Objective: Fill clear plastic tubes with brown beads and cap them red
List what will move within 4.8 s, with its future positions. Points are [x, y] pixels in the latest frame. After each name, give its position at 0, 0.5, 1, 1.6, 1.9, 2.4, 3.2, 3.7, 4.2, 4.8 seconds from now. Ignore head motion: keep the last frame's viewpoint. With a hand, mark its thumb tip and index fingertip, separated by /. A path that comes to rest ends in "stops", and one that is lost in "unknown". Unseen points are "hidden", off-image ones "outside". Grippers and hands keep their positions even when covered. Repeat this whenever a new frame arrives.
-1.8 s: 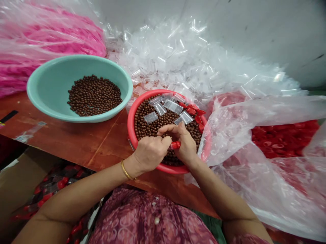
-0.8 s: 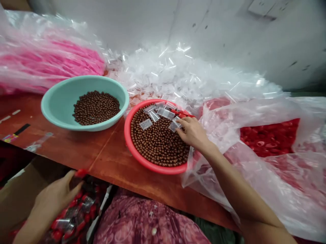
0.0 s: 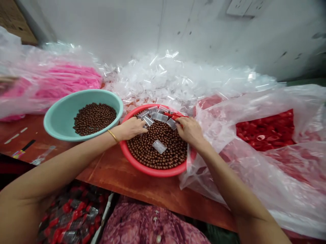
clear plastic tube: [145, 125] [141, 132] [144, 133] [155, 133] [161, 133] [157, 138] [155, 138] [153, 137] [149, 131] [151, 133]
red plastic cap: hidden [171, 119] [183, 124] [181, 126] [184, 119] [171, 128] [160, 154] [160, 154] [153, 158] [168, 135]
left hand: [139, 130]/[145, 133] [135, 132]/[149, 129] [144, 131]/[143, 133] [150, 134]/[149, 137] [158, 138]/[160, 136] [161, 144]/[161, 136] [159, 144]/[159, 140] [158, 142]/[157, 137] [155, 137]/[153, 131] [156, 140]/[154, 135]
right hand: [175, 124]/[172, 122] [174, 119]/[170, 117] [184, 127]/[182, 125] [182, 130]/[185, 130] [183, 124]/[183, 125] [174, 129]/[179, 126] [161, 138]/[155, 132] [159, 137]/[156, 134] [156, 159]/[155, 158] [163, 137]/[165, 133]

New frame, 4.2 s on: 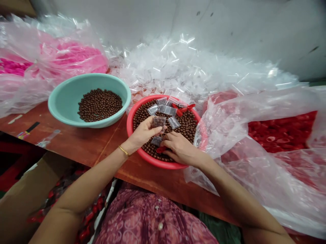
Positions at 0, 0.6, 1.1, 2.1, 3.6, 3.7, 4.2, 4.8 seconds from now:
clear plastic tube: [159, 122] [160, 124] [159, 126] [159, 123] [161, 128] [161, 129] stops
red plastic cap: [161, 149] [178, 127] [172, 131] [179, 121] [174, 130] [173, 128] [167, 122] [165, 126]
left hand: [166, 128]/[163, 122] [167, 132]/[165, 126] [159, 122]/[166, 124] [164, 133]/[165, 123] [168, 134]/[168, 129] [168, 134]/[167, 129] [167, 137]/[166, 131] [167, 138]/[167, 132]
right hand: [163, 150]/[162, 149] [172, 129]/[173, 126] [177, 136]/[167, 138] [177, 126]/[174, 128] [170, 133]/[164, 129] [170, 133]/[164, 126] [171, 127]/[167, 122] [170, 129]/[161, 127]

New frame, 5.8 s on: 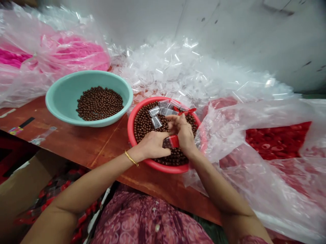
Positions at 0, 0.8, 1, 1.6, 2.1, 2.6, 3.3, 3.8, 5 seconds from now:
clear plastic tube: [168, 142] [104, 152] [78, 171] hidden hidden hidden hidden hidden hidden
clear plastic tube: hidden [159, 143] [159, 142] [159, 145] [160, 136] [163, 135] [177, 134] [175, 140] [167, 137]
red plastic cap: [174, 141] [107, 146] hidden hidden hidden hidden hidden hidden hidden
red plastic cap: hidden hidden hidden [178, 110] [178, 113] [180, 113] [180, 113] [180, 112] [178, 126]
left hand: [168, 148]/[165, 146] [114, 150]/[110, 148] [85, 164]/[82, 163] [164, 139]/[150, 135] [158, 140]/[157, 136] [156, 138]/[152, 138] [170, 139]/[172, 138] [170, 144]/[173, 136] [170, 141]/[168, 141]
right hand: [184, 113]/[166, 118] [157, 138]/[159, 136] [155, 147]/[158, 141] [179, 114]/[181, 113] [178, 115]/[179, 113] [182, 117]/[182, 113] [181, 117]/[182, 115] [179, 114]/[179, 112] [179, 126]/[177, 129]

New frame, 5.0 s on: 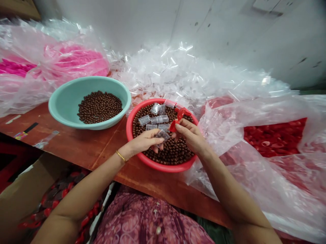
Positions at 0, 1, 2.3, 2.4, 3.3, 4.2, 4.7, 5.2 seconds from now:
clear plastic tube: [162, 136] [161, 138] [156, 133] [155, 133] hidden hidden hidden hidden
clear plastic tube: [151, 127] [151, 127] [151, 127] [151, 127] [151, 127] [151, 134] [171, 132] [169, 130]
red plastic cap: [174, 126] [167, 127] [159, 129] [157, 128] hidden hidden hidden hidden
red plastic cap: hidden [178, 110] [178, 110] [178, 110] [177, 113] [183, 115] [183, 115] [179, 121]
left hand: [167, 141]/[165, 141] [165, 143]/[163, 143] [163, 133]/[161, 136] [161, 132]/[160, 134] [86, 159]/[87, 155] [150, 136]/[146, 139] [172, 137]/[172, 135] [175, 139]/[171, 134]
right hand: [174, 126]/[173, 129] [166, 137]/[163, 140] [151, 145]/[157, 126] [150, 143]/[156, 125] [182, 115]/[180, 115] [184, 121]/[181, 121] [184, 120]/[181, 121] unknown

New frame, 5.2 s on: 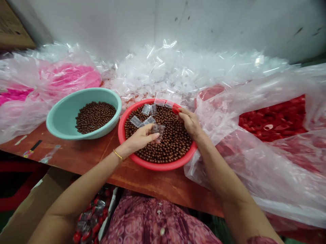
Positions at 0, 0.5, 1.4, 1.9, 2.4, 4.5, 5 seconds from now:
clear plastic tube: [158, 129] [153, 135] [154, 137] [155, 135] [153, 138] hidden hidden
red plastic cap: [168, 119] [160, 129] [163, 130] [163, 127] [156, 133] hidden hidden
left hand: [163, 137]/[161, 133] [156, 141]/[156, 139] [158, 142]/[157, 141] [157, 139]/[156, 139] [154, 140]/[156, 140] unknown

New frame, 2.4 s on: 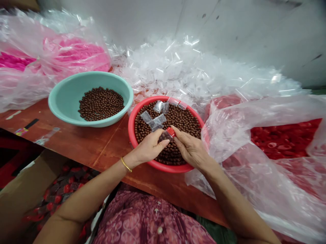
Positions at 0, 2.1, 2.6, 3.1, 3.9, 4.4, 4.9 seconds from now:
clear plastic tube: [154, 126] [154, 126] [154, 126] [162, 130] [169, 132] [175, 133] [165, 127]
handful of red plastic caps: hidden hidden hidden outside [187, 114] [193, 117] [186, 120]
right hand: [175, 140]/[168, 126] [258, 133]/[257, 134] unknown

